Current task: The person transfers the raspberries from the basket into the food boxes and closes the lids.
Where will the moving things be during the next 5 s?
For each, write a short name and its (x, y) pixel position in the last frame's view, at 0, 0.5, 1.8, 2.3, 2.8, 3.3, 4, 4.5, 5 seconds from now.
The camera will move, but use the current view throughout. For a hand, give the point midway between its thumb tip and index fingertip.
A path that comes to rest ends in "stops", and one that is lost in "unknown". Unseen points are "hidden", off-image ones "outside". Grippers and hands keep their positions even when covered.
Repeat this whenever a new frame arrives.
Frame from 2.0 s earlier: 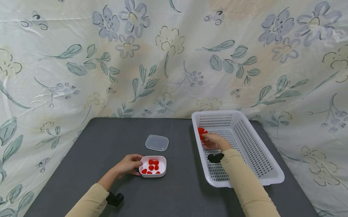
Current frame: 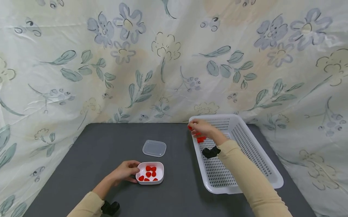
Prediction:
red raspberry: (190, 128) (174, 133) (148, 162) (145, 168) (144, 171) stops
right hand: (190, 126) (173, 131) (146, 163) (144, 168) (145, 166) (159, 138) (190, 122) (202, 131) (205, 135)

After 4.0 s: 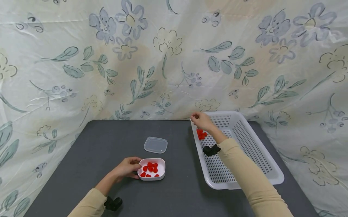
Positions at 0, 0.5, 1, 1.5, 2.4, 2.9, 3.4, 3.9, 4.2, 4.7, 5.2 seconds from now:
red raspberry: hidden hidden hidden hidden (201, 139) (201, 139) (202, 138) (203, 132) (204, 129) (198, 127) (185, 130)
right hand: (192, 118) (204, 127) (206, 131) (206, 133) (205, 138) (200, 139) (202, 136) (204, 130) (204, 127) (197, 124) (183, 128)

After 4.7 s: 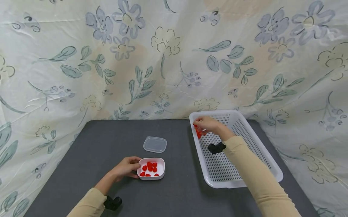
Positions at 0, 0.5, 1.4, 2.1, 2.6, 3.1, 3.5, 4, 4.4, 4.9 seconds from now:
red raspberry: (196, 127) (183, 131) (157, 149) (147, 165) (145, 170) stops
right hand: (195, 125) (181, 128) (155, 148) (146, 163) (146, 164) (149, 143) (166, 125) (189, 119) (200, 124) (203, 132)

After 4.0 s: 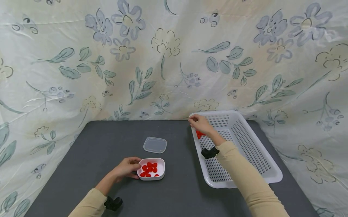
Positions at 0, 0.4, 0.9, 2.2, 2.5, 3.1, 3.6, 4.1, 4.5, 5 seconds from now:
red raspberry: hidden hidden hidden (199, 139) (200, 139) (201, 134) (202, 127) (195, 125) (186, 127) (172, 137)
right hand: (190, 120) (201, 125) (204, 133) (201, 136) (200, 136) (202, 132) (203, 126) (196, 123) (186, 125) (171, 135)

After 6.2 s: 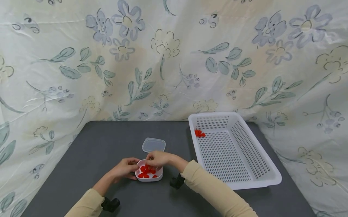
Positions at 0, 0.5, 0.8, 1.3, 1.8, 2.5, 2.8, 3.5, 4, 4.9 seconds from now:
right hand: (147, 165) (147, 168) (149, 167) (165, 137) (196, 123) (206, 131) (204, 133) (204, 138) (204, 138) (200, 137)

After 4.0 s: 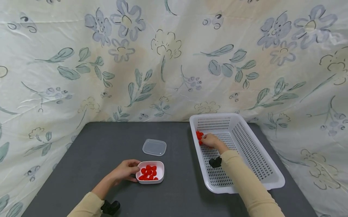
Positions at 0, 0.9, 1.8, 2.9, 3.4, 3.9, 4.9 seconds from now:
red raspberry: (201, 142) (200, 142) (198, 135) (167, 148) (155, 156) (145, 170) (143, 182)
left hand: (142, 168) (142, 168) (137, 172) stops
right hand: (205, 142) (202, 141) (197, 135) (166, 150) (154, 160) (145, 172) (151, 153)

